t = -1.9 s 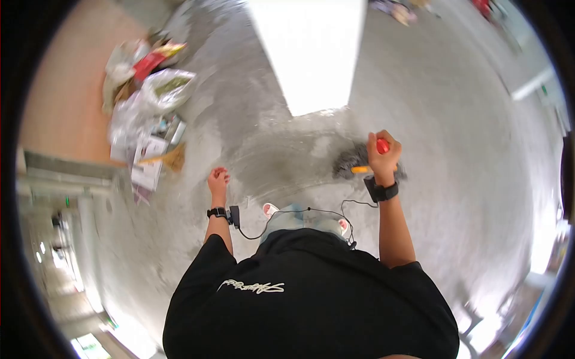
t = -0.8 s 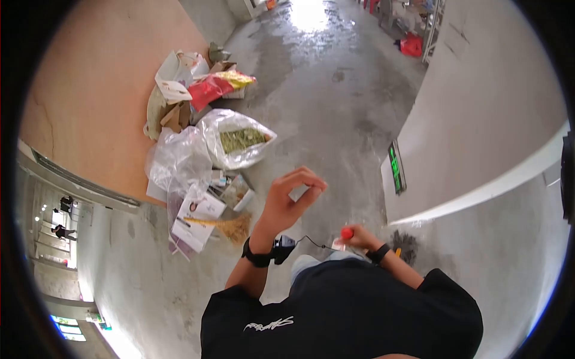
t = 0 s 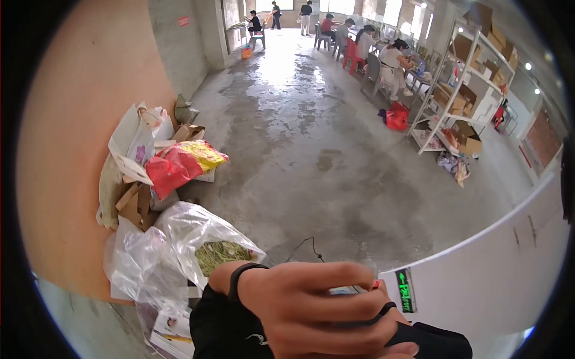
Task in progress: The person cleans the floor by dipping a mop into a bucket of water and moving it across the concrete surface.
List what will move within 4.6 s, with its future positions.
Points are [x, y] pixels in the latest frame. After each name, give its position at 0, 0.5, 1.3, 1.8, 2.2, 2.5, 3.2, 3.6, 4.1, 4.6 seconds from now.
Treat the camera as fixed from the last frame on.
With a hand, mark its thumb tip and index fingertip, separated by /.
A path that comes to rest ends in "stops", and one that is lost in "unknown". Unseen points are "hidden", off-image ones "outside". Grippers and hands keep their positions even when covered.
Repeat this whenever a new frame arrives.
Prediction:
mop with orange handle and grey strings: [376, 285] [357, 219] [333, 142] [321, 104] [309, 90] [301, 82] [294, 59] [289, 51] [283, 42] [259, 28]
left hand: [390, 329]/[409, 338] [287, 99]/[289, 97] [253, 52]/[252, 50] unknown
right hand: [366, 287]/[371, 290] [353, 220]/[356, 224] [328, 142]/[329, 144] [318, 103]/[320, 103] [310, 93]/[311, 93] [297, 84]/[298, 84] [291, 61]/[292, 61] [281, 59]/[282, 59] [282, 43]/[283, 43] [265, 21]/[265, 21]

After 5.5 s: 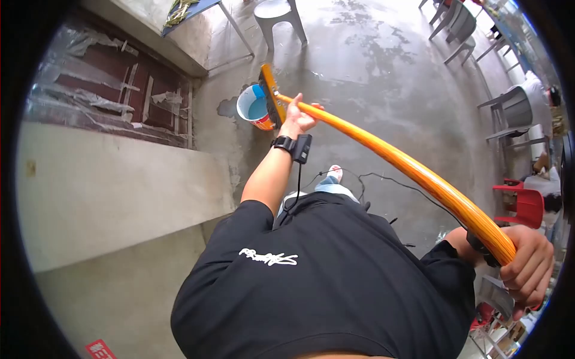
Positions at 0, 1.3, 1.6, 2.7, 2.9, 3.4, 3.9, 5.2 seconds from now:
mop with orange handle and grey strings: [355, 133] [304, 106] [299, 90] [299, 114] [298, 109] [302, 114] [299, 115] [294, 115]
left hand: [301, 94]/[312, 102] [288, 100]/[288, 103] [286, 99]/[285, 97] [252, 132]/[254, 130] [253, 137]/[255, 135] [251, 144]/[254, 143] [255, 146]/[257, 145] [281, 110]/[287, 111]
right hand: [516, 316]/[521, 288] [457, 175]/[450, 178] [400, 89]/[397, 103] [381, 166]/[384, 177] [378, 160]/[385, 173] [384, 164]/[392, 174] [379, 171]/[384, 177] [370, 172]/[376, 167]

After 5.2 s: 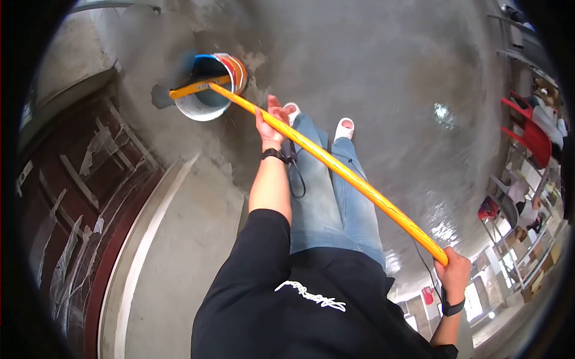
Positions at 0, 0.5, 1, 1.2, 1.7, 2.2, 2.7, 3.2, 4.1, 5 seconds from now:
mop with orange handle and grey strings: [301, 140] [316, 147] [340, 171] [343, 174] [335, 182] [312, 184] [319, 168] [304, 137] [347, 198] [333, 216]
left hand: [255, 104]/[267, 102] [287, 120]/[289, 130] [289, 133]/[289, 135] [298, 136]/[298, 141] [284, 143]/[291, 157] [280, 157]/[280, 163] [285, 137]/[280, 140] [274, 122]/[270, 115] [286, 264]/[286, 261] [279, 259]/[276, 256]
right hand: [439, 257]/[446, 254] [436, 215]/[437, 213] [426, 219]/[429, 219] [426, 221]/[427, 220] [414, 229]/[418, 226] [407, 219]/[410, 218] [408, 223]/[409, 222] [418, 218]/[420, 214] [412, 221]/[413, 216] [391, 232]/[393, 230]

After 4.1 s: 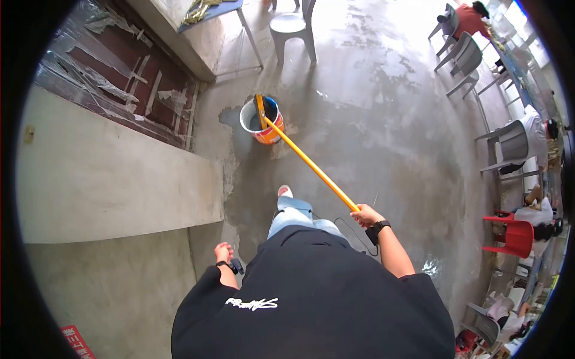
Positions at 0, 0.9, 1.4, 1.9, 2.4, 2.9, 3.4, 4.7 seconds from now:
mop with orange handle and grey strings: [304, 157] [290, 171] [285, 171] [287, 170] [287, 171] [283, 170] [283, 170] [296, 164]
left hand: [225, 245]/[226, 243] [226, 225]/[226, 222] [239, 226]/[238, 221] [236, 225]/[239, 220] [233, 224]/[235, 220] [236, 226]/[239, 222] [238, 230]/[240, 226] [248, 197]/[248, 193]
right hand: [351, 215]/[353, 215] [331, 232]/[334, 233] [324, 237]/[327, 238] [326, 235]/[330, 236] [324, 236]/[326, 239] [322, 238]/[325, 239] [323, 238]/[325, 239] [339, 229]/[344, 232]

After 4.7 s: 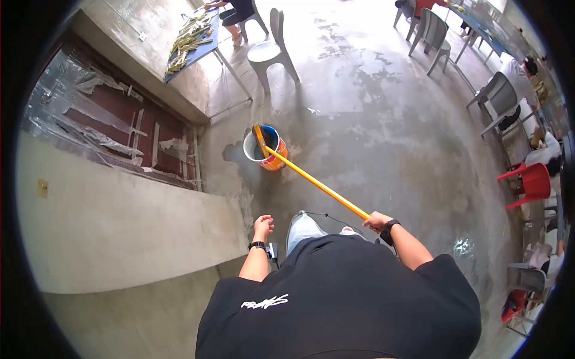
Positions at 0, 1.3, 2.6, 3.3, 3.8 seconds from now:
mop with orange handle and grey strings: [308, 177] [293, 180] [303, 187] [302, 191] [310, 191]
left hand: [271, 219]/[270, 216] [290, 171]/[288, 175] [289, 170]/[288, 174] [299, 176]/[297, 179] [298, 176]/[296, 179]
right hand: [364, 226]/[369, 227] [342, 248]/[349, 245] [382, 256]/[386, 254] unknown

